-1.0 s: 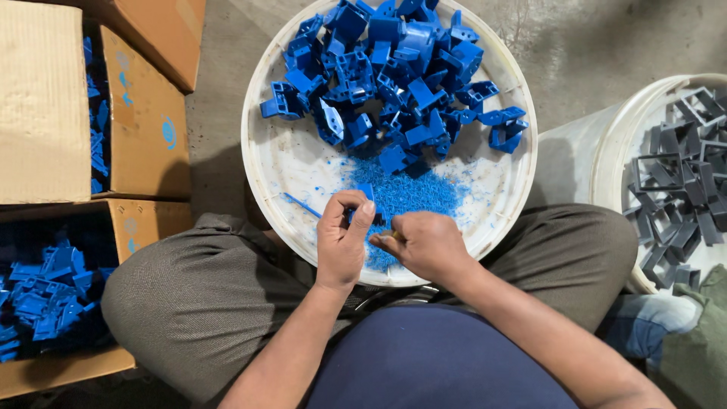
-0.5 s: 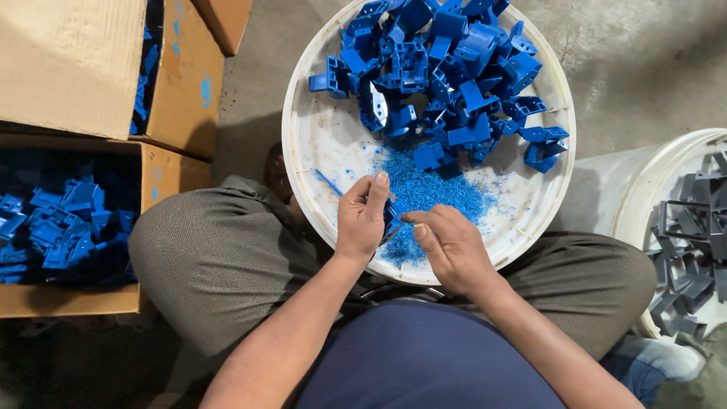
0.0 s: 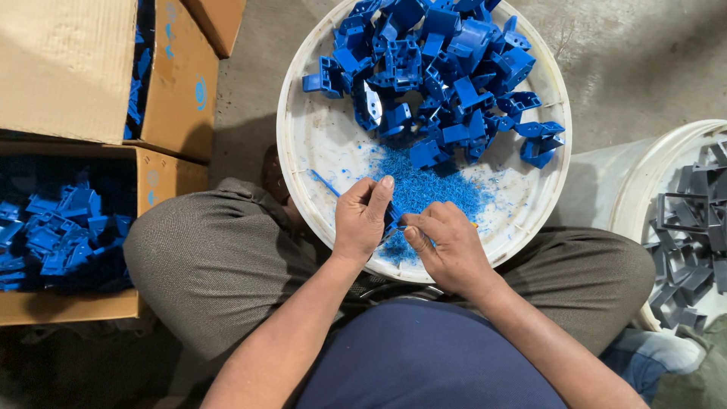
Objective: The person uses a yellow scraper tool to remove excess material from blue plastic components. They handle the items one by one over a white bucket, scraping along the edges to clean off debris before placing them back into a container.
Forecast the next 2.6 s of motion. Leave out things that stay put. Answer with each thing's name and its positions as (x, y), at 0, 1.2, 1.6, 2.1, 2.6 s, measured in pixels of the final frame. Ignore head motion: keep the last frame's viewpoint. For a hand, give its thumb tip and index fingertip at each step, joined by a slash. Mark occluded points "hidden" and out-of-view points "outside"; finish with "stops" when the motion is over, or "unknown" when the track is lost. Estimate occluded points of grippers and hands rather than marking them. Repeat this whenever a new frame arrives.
yellow scraper tool: (402, 227) (402, 228) (405, 228) (407, 217) (427, 219)
right hand: (403, 232)/(403, 222) (403, 234)/(404, 225) (404, 235)/(406, 226) (414, 217)/(408, 212) (395, 249)/(419, 214)

